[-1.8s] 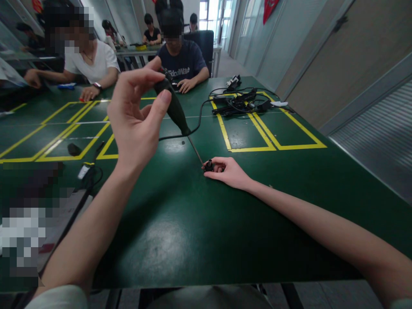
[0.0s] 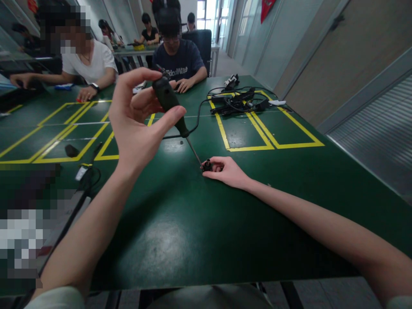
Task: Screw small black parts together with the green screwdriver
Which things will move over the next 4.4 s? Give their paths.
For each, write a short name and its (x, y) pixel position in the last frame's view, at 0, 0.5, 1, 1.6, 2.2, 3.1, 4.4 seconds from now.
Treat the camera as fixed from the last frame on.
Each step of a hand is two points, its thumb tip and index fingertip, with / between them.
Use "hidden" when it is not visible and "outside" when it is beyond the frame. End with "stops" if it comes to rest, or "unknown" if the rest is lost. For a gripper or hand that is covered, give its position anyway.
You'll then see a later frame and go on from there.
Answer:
green-handled screwdriver: (178, 121) (185, 119) (177, 117) (165, 125) (166, 128) (166, 127) (290, 139)
small black plastic cap: (207, 166) (207, 166) (207, 165) (208, 167) (209, 164) (219, 172) (218, 173)
left hand: (187, 117)/(165, 79) (174, 105)/(171, 73) (179, 112)/(154, 72) (167, 111)/(144, 83) (172, 114)/(152, 90) (169, 111)/(150, 88) (210, 184)/(209, 158)
right hand: (202, 175)/(201, 170) (201, 175)/(201, 170) (200, 173)/(200, 170) (205, 181)/(200, 161) (206, 172)/(206, 164) (217, 179)/(215, 172) (279, 130)/(279, 135)

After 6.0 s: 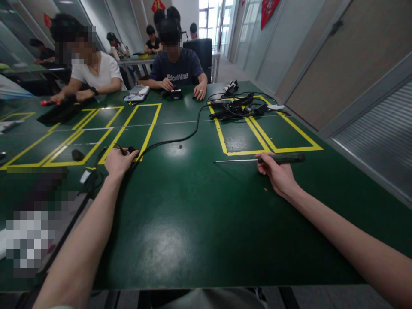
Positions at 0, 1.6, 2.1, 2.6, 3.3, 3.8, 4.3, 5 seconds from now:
small black plastic cap: (131, 151) (133, 150) (126, 141) (123, 142) (118, 144) (122, 151) (121, 150) (126, 150)
left hand: (138, 150)/(129, 155) (139, 153)/(134, 149) (131, 141)/(124, 138) unknown

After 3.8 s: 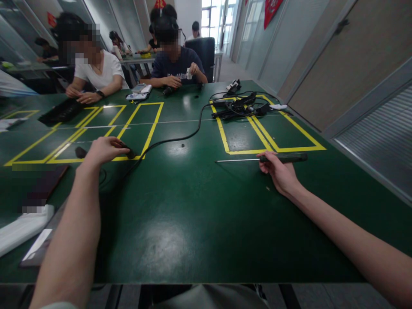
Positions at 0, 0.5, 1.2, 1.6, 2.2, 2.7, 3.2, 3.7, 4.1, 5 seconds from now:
green-handled screwdriver: (265, 159) (265, 159) (265, 159) (265, 158) (265, 158) (265, 159) (273, 158) (268, 138) (256, 138) (233, 127)
small black plastic cap: (124, 149) (123, 148) (129, 148) (131, 146) (182, 158) (197, 168) (199, 171) (201, 173) stops
round metal base with black post: (131, 155) (131, 155) hidden hidden (183, 163) (198, 174) (200, 177) stops
left hand: (130, 150)/(124, 149) (131, 152)/(126, 149) (139, 154)/(131, 154) (144, 150)/(138, 151) (189, 168)/(185, 165) (200, 178)/(200, 161) (199, 180)/(195, 173) (203, 183)/(204, 176) stops
right hand: (261, 151)/(258, 156) (261, 152)/(258, 157) (260, 151)/(258, 157) (260, 151)/(259, 157) (261, 151)/(258, 157) (261, 150)/(259, 157) (274, 144)/(270, 155) (258, 121)/(261, 138) (241, 124)/(248, 139) (239, 100)/(227, 120)

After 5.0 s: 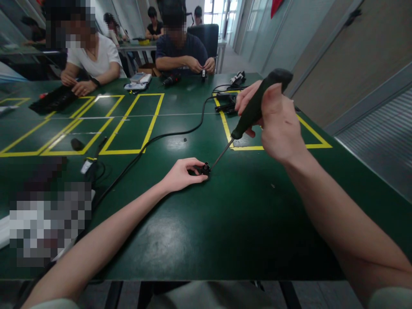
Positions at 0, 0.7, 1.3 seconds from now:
right hand: (263, 87)/(238, 112) (281, 74)/(250, 68) (268, 79)/(257, 71)

